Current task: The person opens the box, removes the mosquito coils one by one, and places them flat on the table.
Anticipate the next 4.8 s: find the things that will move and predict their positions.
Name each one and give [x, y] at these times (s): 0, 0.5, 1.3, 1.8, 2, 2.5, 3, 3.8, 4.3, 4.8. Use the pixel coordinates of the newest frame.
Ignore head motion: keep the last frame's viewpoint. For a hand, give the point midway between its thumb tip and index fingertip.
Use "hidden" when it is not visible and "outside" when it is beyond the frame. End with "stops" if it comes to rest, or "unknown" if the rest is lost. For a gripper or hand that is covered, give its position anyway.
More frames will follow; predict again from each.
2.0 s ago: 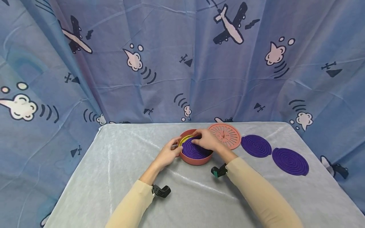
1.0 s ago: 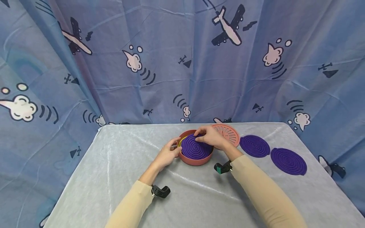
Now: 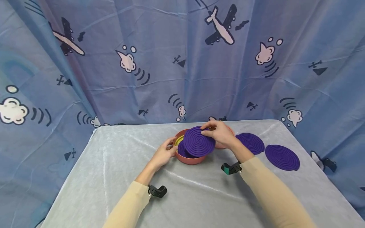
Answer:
purple spiral mosquito coil: [199, 142] [213, 145] [242, 156] [250, 164] [252, 166] stops
right hand: [208, 131] [221, 134] [250, 144] [258, 153] [260, 154] [265, 157] [266, 154] [237, 145] [220, 143] [212, 144]

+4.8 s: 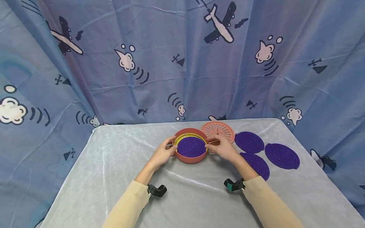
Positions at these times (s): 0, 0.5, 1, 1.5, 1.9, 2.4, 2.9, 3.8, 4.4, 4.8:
left hand: [183, 141] [183, 141] [183, 141] [182, 142] [182, 135] [193, 133] [197, 134] stops

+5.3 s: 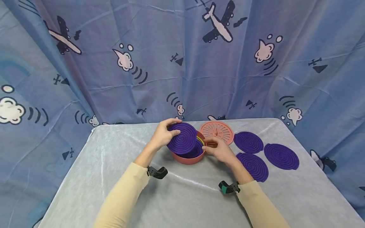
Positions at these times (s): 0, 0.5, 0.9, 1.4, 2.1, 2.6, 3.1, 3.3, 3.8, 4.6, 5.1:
purple spiral mosquito coil: [182, 138] [165, 136] [147, 137] [127, 145] [123, 151] stops
left hand: [187, 126] [170, 123] [151, 125] [131, 134] [127, 143] [126, 140] [136, 135] [140, 134] [156, 131] [182, 133] [193, 135]

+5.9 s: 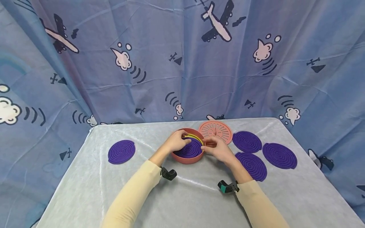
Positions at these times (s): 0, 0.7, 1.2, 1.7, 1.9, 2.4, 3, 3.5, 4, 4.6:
purple spiral mosquito coil: [188, 148] [188, 146] [188, 146] [187, 146] [186, 145] [182, 138] [162, 133] [150, 137] [149, 146] [150, 147]
left hand: [196, 137] [194, 136] [194, 137] [195, 137] [193, 135] [187, 127] [167, 123] [154, 127] [153, 137] [154, 138]

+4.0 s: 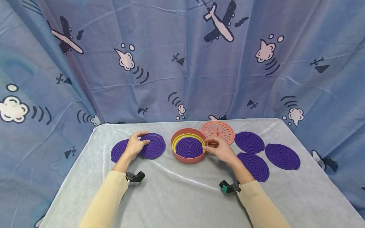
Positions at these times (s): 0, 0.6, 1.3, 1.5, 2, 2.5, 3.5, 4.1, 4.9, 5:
left hand: [155, 137] [157, 138] [163, 134] [168, 133] [179, 130] [193, 133] stops

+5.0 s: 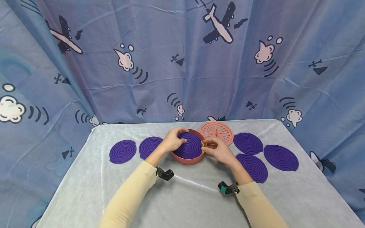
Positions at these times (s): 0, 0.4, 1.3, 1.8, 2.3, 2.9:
purple spiral mosquito coil: [188, 146] [185, 141] [167, 141] [151, 149] [138, 161] hidden
left hand: [194, 135] [191, 129] [172, 130] [156, 137] [143, 148] unknown

